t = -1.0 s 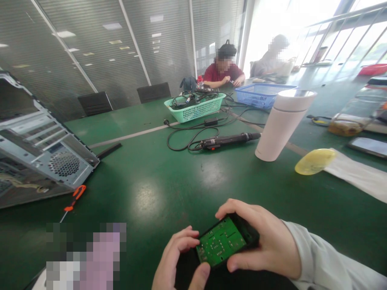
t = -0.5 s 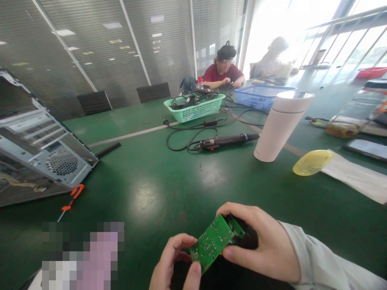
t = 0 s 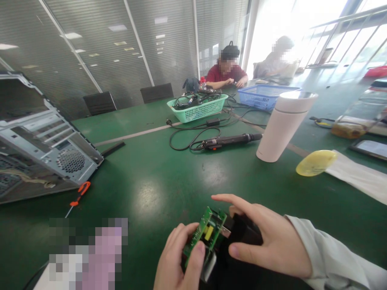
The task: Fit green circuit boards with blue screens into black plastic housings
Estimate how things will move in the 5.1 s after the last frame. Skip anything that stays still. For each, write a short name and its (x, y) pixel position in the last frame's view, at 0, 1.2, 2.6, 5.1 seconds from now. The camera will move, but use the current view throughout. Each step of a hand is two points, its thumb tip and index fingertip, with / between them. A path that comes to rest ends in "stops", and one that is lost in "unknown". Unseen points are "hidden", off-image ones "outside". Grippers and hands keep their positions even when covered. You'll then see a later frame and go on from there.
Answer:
green circuit board with blue screen: (207, 238) (183, 227) (189, 225) hidden
black plastic housing: (241, 238) (222, 207) (345, 195) (345, 195)
left hand: (198, 241)/(200, 229) (173, 224)/(190, 220) (172, 227)/(188, 224) unknown
right hand: (228, 248)/(212, 199) (229, 196)/(214, 220) unknown

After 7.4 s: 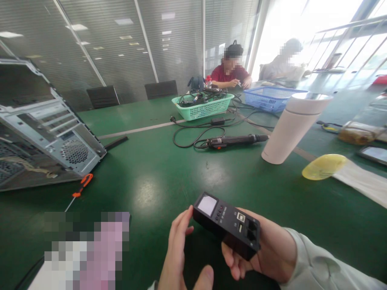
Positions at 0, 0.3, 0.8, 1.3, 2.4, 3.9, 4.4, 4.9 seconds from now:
green circuit board with blue screen: (219, 216) (220, 220) (222, 226) (227, 238) hidden (188, 222) (189, 223) (194, 219)
black plastic housing: (227, 224) (221, 227) (225, 230) (235, 240) (244, 225) (233, 204) (288, 200) (368, 192)
left hand: (199, 256)/(191, 209) (196, 253)/(185, 209) (198, 240)/(197, 219) (209, 252)/(202, 239) unknown
right hand: (227, 209)/(221, 254) (223, 219)/(216, 221) (225, 240)/(214, 212) (225, 263)/(221, 222) (234, 248)/(224, 195) (235, 212)/(234, 199) unknown

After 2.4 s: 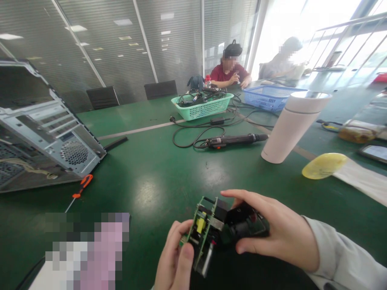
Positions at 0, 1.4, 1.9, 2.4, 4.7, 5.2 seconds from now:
black plastic housing: (243, 225) (232, 204) (287, 199) (367, 191) (367, 191) (306, 203)
right hand: (234, 248)/(223, 195) (235, 212)/(233, 199) unknown

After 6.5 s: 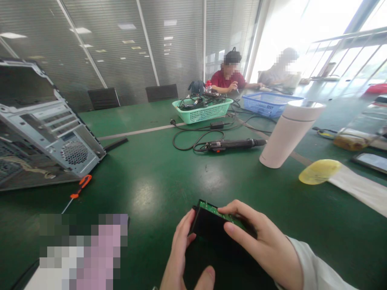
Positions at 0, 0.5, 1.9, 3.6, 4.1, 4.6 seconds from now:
green circuit board with blue screen: (219, 213) (230, 197) (222, 238) (227, 246) (202, 239) (185, 235)
black plastic housing: (219, 226) (236, 206) (230, 241) (249, 244) (252, 246) (241, 224)
left hand: (206, 263)/(191, 215) (202, 253)/(197, 216) (202, 246)/(201, 231) unknown
right hand: (220, 222)/(218, 218) (239, 207)/(228, 216) (229, 273)/(223, 226) (234, 247)/(226, 226) (234, 260)/(219, 216) (242, 236)/(225, 202)

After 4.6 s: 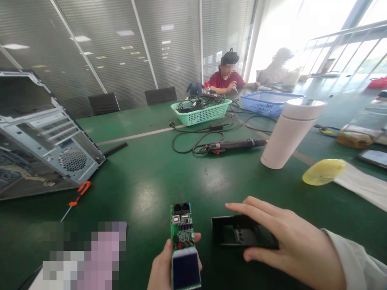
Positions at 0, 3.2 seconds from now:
green circuit board with blue screen: (184, 244) (214, 273)
black plastic housing: (243, 232) (369, 220)
left hand: (171, 230)/(197, 238) (219, 285)/(212, 248)
right hand: (245, 244)/(225, 208) (228, 281)/(210, 247)

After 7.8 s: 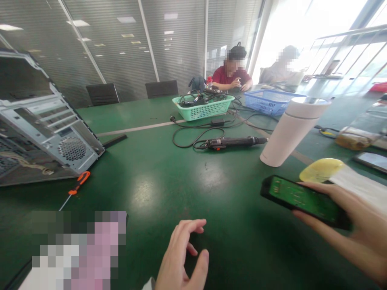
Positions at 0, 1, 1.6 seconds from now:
green circuit board with blue screen: hidden (210, 234) (216, 224)
black plastic housing: hidden (224, 242) (227, 233)
left hand: (197, 248)/(205, 224) (194, 258)/(192, 215) (199, 256)/(193, 209)

